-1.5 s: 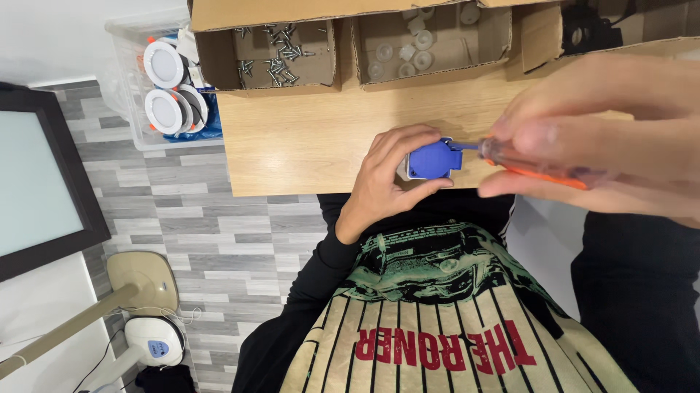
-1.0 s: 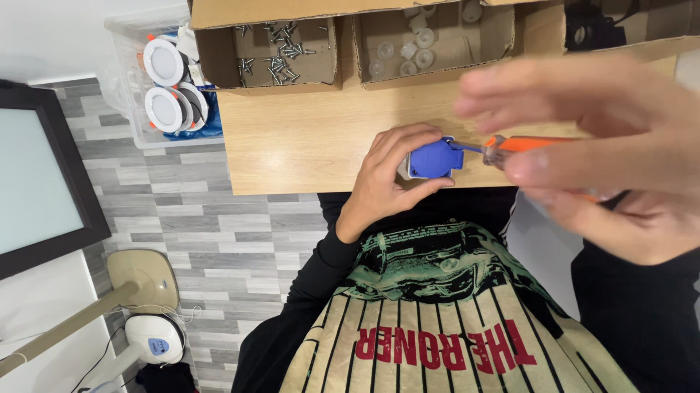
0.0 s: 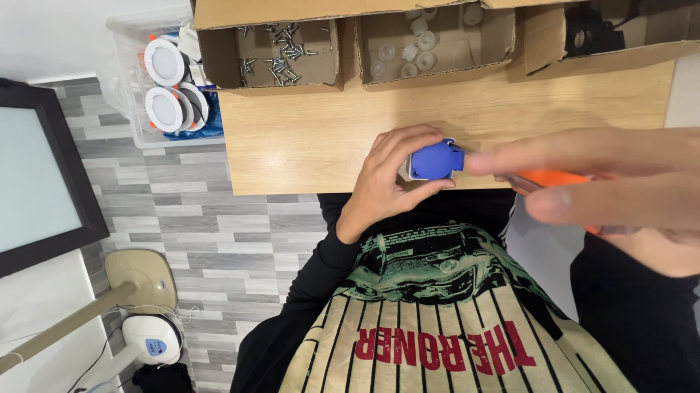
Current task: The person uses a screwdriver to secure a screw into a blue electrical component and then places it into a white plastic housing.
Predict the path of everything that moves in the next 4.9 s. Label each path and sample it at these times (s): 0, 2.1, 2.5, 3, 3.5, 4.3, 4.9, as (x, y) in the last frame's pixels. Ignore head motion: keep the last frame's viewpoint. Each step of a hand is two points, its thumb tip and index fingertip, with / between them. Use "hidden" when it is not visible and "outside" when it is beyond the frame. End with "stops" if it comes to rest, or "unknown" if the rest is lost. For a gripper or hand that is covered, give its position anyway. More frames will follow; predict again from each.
orange-handled screwdriver: (536, 183) hidden (317, 39) (329, 40) (541, 116) (575, 140) (570, 138)
blue electrical socket with white housing: (433, 160) (422, 160) (421, 162) (421, 164) (410, 168) stops
small silver screw: hidden hidden hidden (229, 62) (351, 112) (366, 147) (372, 149)
left hand: (454, 187)/(440, 136) (447, 180)/(423, 135) (447, 181)/(420, 137) (448, 189)/(420, 138) (337, 160)/(311, 125) (353, 160)/(347, 150) (362, 159)/(358, 153)

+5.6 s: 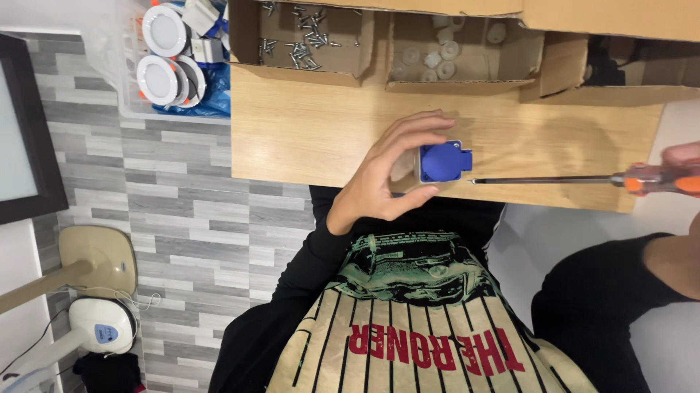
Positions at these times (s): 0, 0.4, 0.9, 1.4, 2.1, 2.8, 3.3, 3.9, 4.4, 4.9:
orange-handled screwdriver: (623, 180) (606, 177) (589, 173) (583, 189) (584, 196) (578, 189) (568, 207) (570, 194) (556, 203) (565, 192)
small silver screw: (471, 181) (469, 173) (473, 169) (473, 170) (475, 170) (473, 171) (471, 170) (472, 169) (472, 169) (480, 166)
left hand: (440, 189)/(446, 138) (446, 186)/(463, 139) (452, 189)/(466, 142) (444, 191)/(466, 142) (450, 190)/(466, 142) (448, 191)/(464, 141) (448, 192)/(463, 140) (449, 191)/(464, 140) (450, 192)/(463, 140) (454, 190)/(467, 140)
right hand: outside/(674, 156) (696, 193)/(666, 141) (546, 189)/(590, 204) (643, 191)/(561, 151) (616, 223)/(572, 202) (554, 228)/(636, 162) (587, 222)/(556, 190) (574, 227)/(609, 184) (552, 237)/(542, 186) (523, 246)/(611, 172)

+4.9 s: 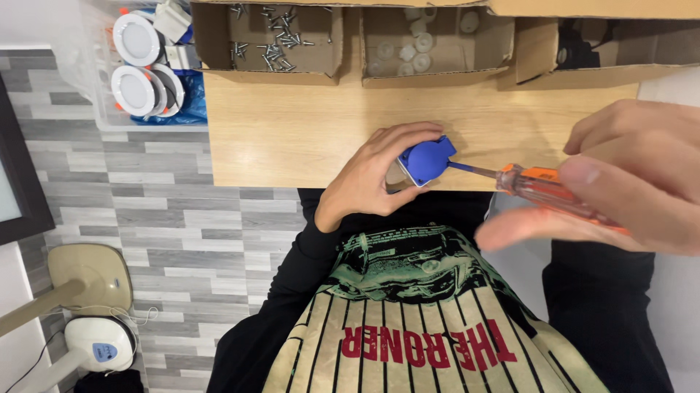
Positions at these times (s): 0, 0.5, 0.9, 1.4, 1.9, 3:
orange-handled screwdriver: (530, 186) (531, 201) (525, 184) (529, 201) (523, 176) (518, 116)
left hand: (431, 186)/(439, 137) (429, 186)/(439, 137) (431, 186)/(440, 138) (430, 186)/(439, 138) (439, 195)/(430, 137) (440, 190)/(423, 138)
right hand: (496, 241)/(571, 163) (583, 217)/(521, 194) (531, 217)/(521, 179) (570, 211)/(513, 195) (557, 196)/(519, 154) (583, 128)/(576, 96)

